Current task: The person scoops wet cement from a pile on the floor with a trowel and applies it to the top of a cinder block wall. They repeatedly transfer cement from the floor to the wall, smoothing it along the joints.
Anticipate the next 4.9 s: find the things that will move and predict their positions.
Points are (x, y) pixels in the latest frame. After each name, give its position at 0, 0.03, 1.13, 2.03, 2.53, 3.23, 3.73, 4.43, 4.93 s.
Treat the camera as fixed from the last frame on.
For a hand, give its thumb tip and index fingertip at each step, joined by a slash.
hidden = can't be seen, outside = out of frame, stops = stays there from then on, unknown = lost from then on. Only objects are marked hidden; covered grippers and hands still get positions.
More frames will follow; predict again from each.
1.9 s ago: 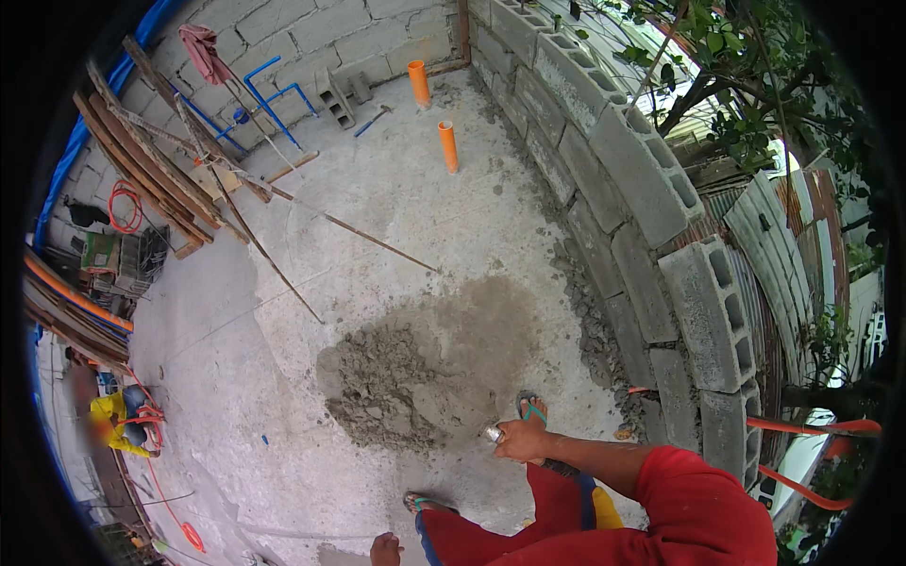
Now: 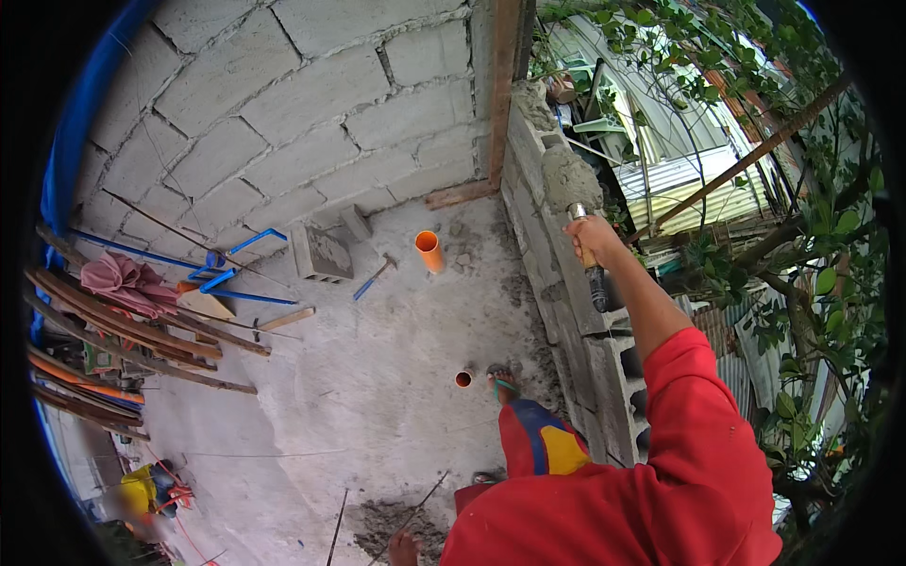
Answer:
steel trowel with wooden handle: (578, 215) (577, 205) (583, 196) (561, 192) (570, 188) (557, 186) (565, 181) (572, 186) (553, 214)
left hand: (413, 526)/(419, 529) (411, 525)/(417, 528) (397, 490)/(398, 488) (271, 317)/(276, 316) (309, 320)/(312, 321) (319, 271)/(322, 274) (317, 267)/(319, 272) (315, 258)/(319, 267) (321, 260)/(323, 265)
right hand: (566, 233)/(570, 234) (566, 218)/(569, 221) (589, 183)/(574, 190) (576, 185)/(556, 180) (582, 187)/(557, 185) (568, 185)/(547, 186) (575, 182)/(556, 180) (581, 184)/(562, 181) (544, 211)/(544, 224)

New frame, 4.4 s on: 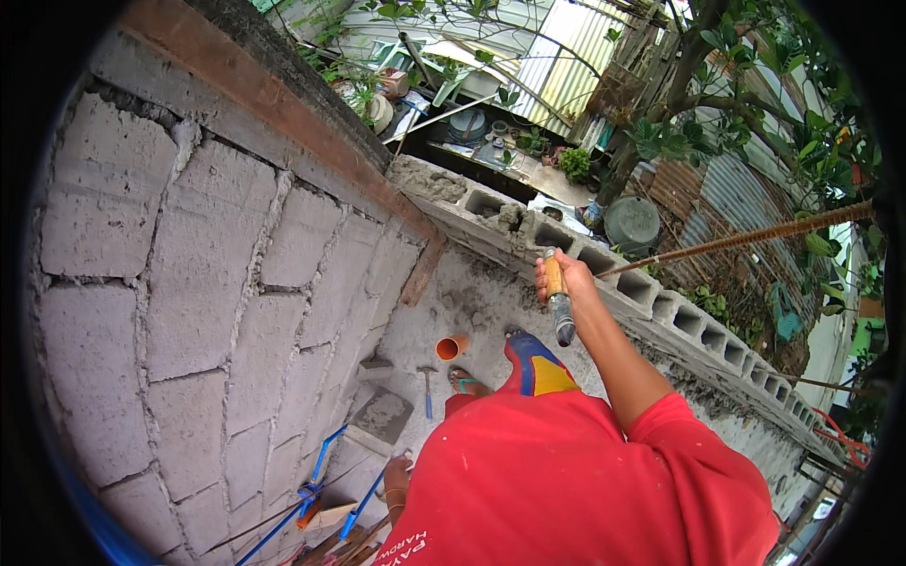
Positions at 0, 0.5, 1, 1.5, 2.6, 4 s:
steel trowel with wooden handle: (549, 258) (554, 294) (556, 288) (523, 261) (539, 342) (594, 325)
left hand: (398, 456)/(406, 456) (407, 457)/(410, 456) (414, 460)/(418, 455) (422, 463)/(420, 465) (376, 433)/(379, 430) (429, 469)/(426, 466)
right hand: (554, 246)/(538, 261) (546, 300)/(554, 308) (552, 289)/(552, 299) (532, 255)/(516, 268) (527, 351)/(534, 353) (595, 336)/(594, 328)

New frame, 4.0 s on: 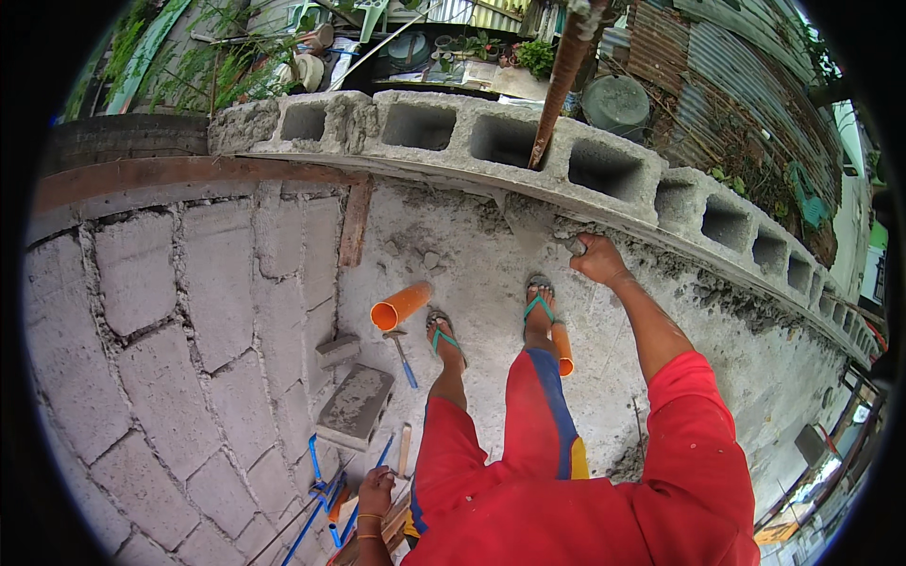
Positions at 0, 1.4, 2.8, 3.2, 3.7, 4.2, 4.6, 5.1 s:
steel trowel with wooden handle: (572, 243) (688, 393) (686, 551) (678, 553) (673, 494) (618, 466) (649, 449) (668, 451)
left hand: (389, 475)/(387, 470) (319, 391)/(323, 390) (720, 398)/(725, 388) (768, 447)/(766, 437) (718, 471)/(715, 466) (712, 438)/(707, 435) (701, 437)/(697, 433) (703, 434)/(698, 429)
right hand: (575, 260)/(574, 246) (663, 416)/(685, 398) (682, 549)/(680, 549) (684, 548)/(679, 547) (683, 491)/(677, 489) (624, 462)/(616, 462) (653, 447)/(647, 449) (676, 451)/(667, 448)

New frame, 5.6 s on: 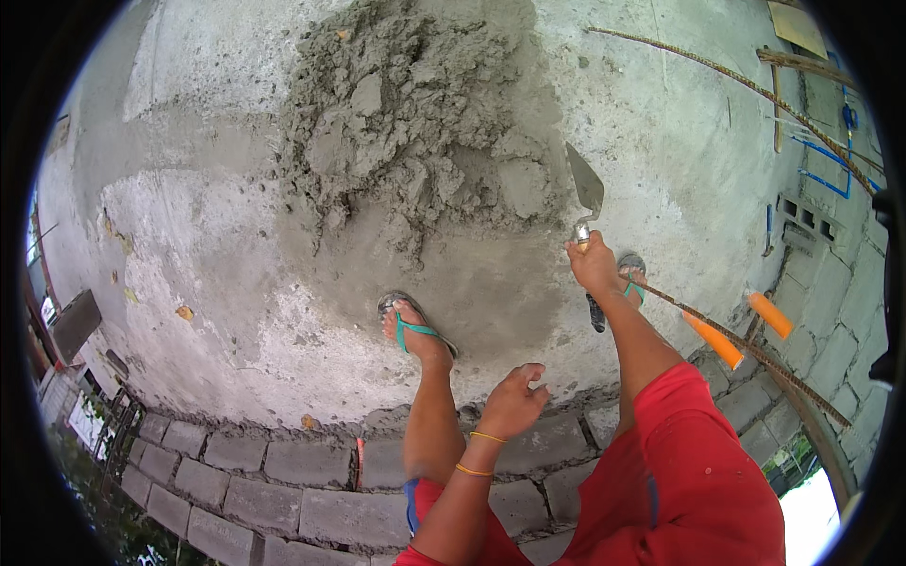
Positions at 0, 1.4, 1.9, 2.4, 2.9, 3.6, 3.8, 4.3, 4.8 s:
steel trowel with wooden handle: (582, 232) (517, 248) (497, 203) (581, 393) (693, 563) (711, 548) (716, 543) (738, 511) (738, 488)
left hand: (546, 387)/(539, 369) (542, 404)/(534, 387) (530, 405)/(522, 383) (432, 464)/(427, 445) (338, 480)/(335, 456) (710, 439)/(702, 414) (783, 397)/(776, 377) (783, 445)/(776, 434) (782, 456)/(775, 448)
right hand: (570, 241)/(587, 244) (513, 248)/(518, 270) (482, 225)/(489, 221) (573, 439)/(576, 406) outside (705, 554)/(701, 556) (712, 546)/(708, 547) (735, 511)/(733, 512) (729, 493)/(728, 494)

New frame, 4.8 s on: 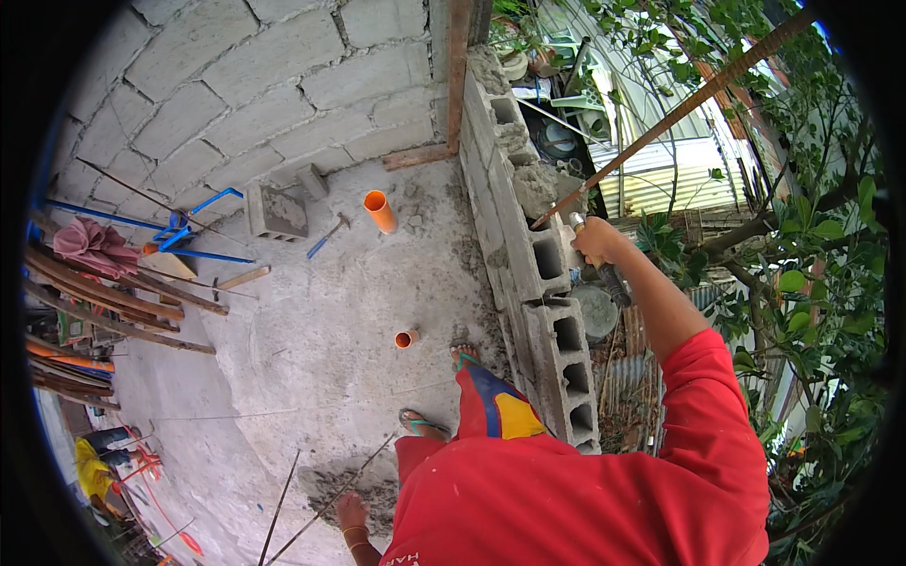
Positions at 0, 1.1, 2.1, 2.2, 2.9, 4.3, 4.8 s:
steel trowel with wooden handle: (576, 221) (608, 252) (569, 187) (566, 185) (568, 296) (355, 480) (381, 476)
left hand: (355, 497)/(358, 494) (348, 482)/(348, 478) (358, 505)/(356, 498) (358, 505)/(356, 499) (372, 507)/(370, 503) (431, 547)/(428, 547) (438, 545)/(434, 545)
right hand: (579, 250)/(581, 249) (625, 272)/(616, 256) (576, 199)/(574, 197) (576, 198)/(575, 196) (560, 297)/(562, 304) (357, 479)/(355, 475) (385, 475)/(382, 472)

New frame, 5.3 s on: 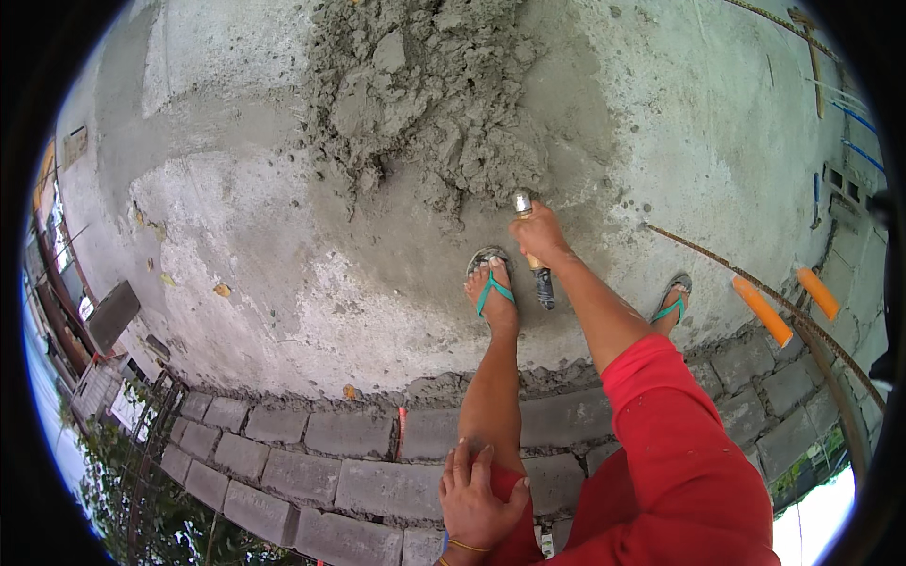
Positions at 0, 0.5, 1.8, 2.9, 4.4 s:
steel trowel with wooden handle: (522, 204) (511, 230) (657, 480) (795, 503) (805, 469)
left hand: (523, 482)/(489, 450) (528, 482)/(496, 453) (499, 459)/(473, 439) (834, 365)/(828, 360) (886, 289)/(879, 276)
right hand: (521, 233)/(527, 221) (505, 235)/(518, 239) (635, 517)/(640, 494) (794, 506)/(789, 509) (807, 468)/(802, 468)

